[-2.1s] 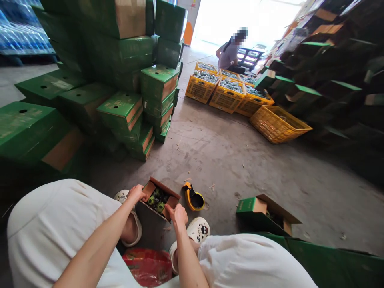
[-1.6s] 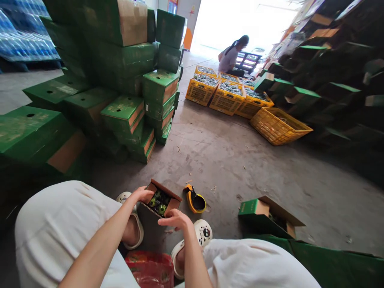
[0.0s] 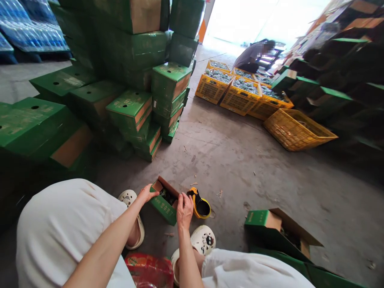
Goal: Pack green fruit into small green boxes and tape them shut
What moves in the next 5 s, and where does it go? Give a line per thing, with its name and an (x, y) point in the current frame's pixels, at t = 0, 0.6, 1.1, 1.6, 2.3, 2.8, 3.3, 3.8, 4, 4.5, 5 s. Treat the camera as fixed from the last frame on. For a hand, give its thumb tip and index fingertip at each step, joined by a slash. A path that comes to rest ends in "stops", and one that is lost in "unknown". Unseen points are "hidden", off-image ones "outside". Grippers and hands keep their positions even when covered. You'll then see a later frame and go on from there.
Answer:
small green cardboard box: (166, 201) (163, 205) (166, 201) (167, 200) (166, 197) (173, 197) (173, 200) (171, 199) (170, 200) (164, 206) (164, 206)
yellow tape dispenser: (200, 205) (200, 205) (200, 205) (200, 205) (200, 205) (200, 205) (200, 203) (196, 198) (193, 184) (168, 195) (166, 195)
left hand: (158, 193)/(154, 186) (157, 195)/(154, 187) (158, 193)/(153, 182) (159, 191)/(154, 185) (160, 190)/(155, 185) (164, 192)/(157, 187) (162, 193)/(158, 188) (162, 193)/(158, 187) (164, 193)/(159, 187) (162, 194)/(161, 191) (157, 179)/(155, 188)
right hand: (183, 197)/(184, 193) (175, 206)/(174, 201) (170, 209)/(171, 204) (174, 207)/(183, 202) (158, 211)/(164, 188) (163, 214)/(167, 191) (193, 203)/(199, 205) (196, 193)/(200, 203) (192, 178)/(194, 188) (166, 191)/(169, 197) (164, 192)/(168, 197)

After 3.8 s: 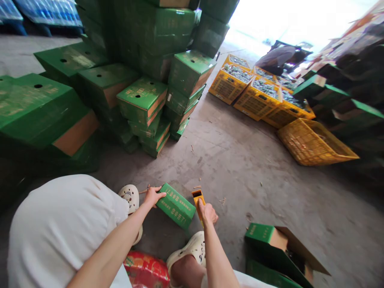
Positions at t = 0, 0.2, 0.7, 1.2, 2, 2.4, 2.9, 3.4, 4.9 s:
small green cardboard box: (176, 206) (175, 206) (169, 213) (169, 213) (169, 213) (169, 213) (169, 213) (169, 213) (171, 206)
yellow tape dispenser: (200, 203) (199, 190) (171, 200) (170, 200) (170, 200) (169, 200) (170, 200) (177, 206) (174, 201)
left hand: (165, 194)/(161, 186) (167, 194)/(162, 186) (165, 195)/(164, 192) (162, 180)/(159, 188) (164, 184)/(160, 188) (164, 188)/(160, 189) (164, 186)/(159, 189) (151, 178)/(151, 181) (158, 186)/(160, 186)
right hand: (200, 199)/(202, 208) (199, 184)/(199, 193) (172, 196)/(173, 201) (170, 196)/(173, 201) (170, 196)/(175, 202) (170, 196)/(175, 202) (169, 195)/(174, 202) (176, 204)/(182, 210) (171, 197)/(181, 205)

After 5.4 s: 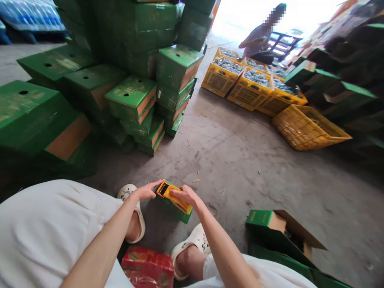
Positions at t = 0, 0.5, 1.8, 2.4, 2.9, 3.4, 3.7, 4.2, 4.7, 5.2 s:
small green cardboard box: (173, 202) (174, 204) (181, 195) (190, 195) (187, 198) (186, 199) (185, 199) (184, 198) (183, 198) (188, 200)
yellow tape dispenser: (175, 197) (182, 202) (199, 203) (218, 205) (230, 212) (238, 213) (240, 217) (230, 207) (221, 198) (216, 215)
left hand: (157, 196)/(164, 181) (162, 198)/(166, 181) (174, 207)/(184, 187) (185, 205)/(191, 185) (187, 215)/(198, 191) (192, 210)/(204, 193) (192, 211)/(204, 192) (189, 212)/(200, 192) (189, 203)/(187, 182) (196, 198)/(194, 203)
right hand: (170, 192)/(180, 197) (177, 198)/(187, 204) (193, 204)/(200, 204) (215, 205)/(221, 209) (226, 211)/(231, 213) (236, 214)/(241, 218) (237, 218)/(242, 219) unknown

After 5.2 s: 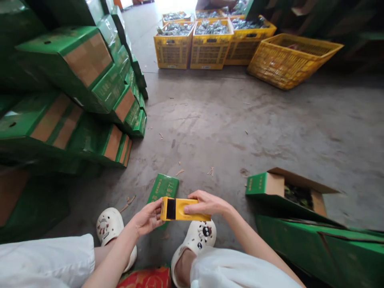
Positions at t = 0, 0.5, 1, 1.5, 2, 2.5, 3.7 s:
small green cardboard box: (162, 198) (162, 198) (162, 198) (162, 198) (162, 198) (159, 198) (151, 195)
yellow tape dispenser: (185, 210) (177, 211) (190, 213) (200, 216) (196, 212) (190, 208) (186, 210)
left hand: (163, 197)/(166, 202) (157, 195)/(157, 197) (146, 185)/(146, 186) (145, 183)/(145, 185) (154, 186)/(154, 187) (168, 212)/(159, 189) (147, 204)/(141, 180)
right hand: (183, 211)/(194, 210) (178, 214)/(188, 215) unknown

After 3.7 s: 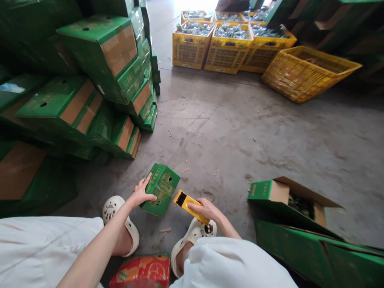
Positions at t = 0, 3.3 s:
small green cardboard box: (160, 190) (169, 193)
left hand: (154, 197)/(149, 174) (161, 203)/(154, 183)

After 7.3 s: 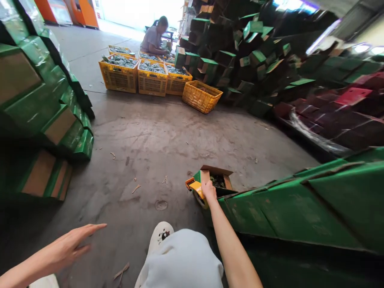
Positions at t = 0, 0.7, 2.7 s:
yellow tape dispenser: (197, 189) (139, 230) (140, 200)
small green cardboard box: (214, 182) (109, 217) (64, 257)
left hand: (91, 244)/(104, 226) (93, 205)/(82, 198) (79, 241)/(96, 224)
right hand: (205, 181)/(206, 184) (134, 215)/(137, 214) (119, 220)/(120, 221)

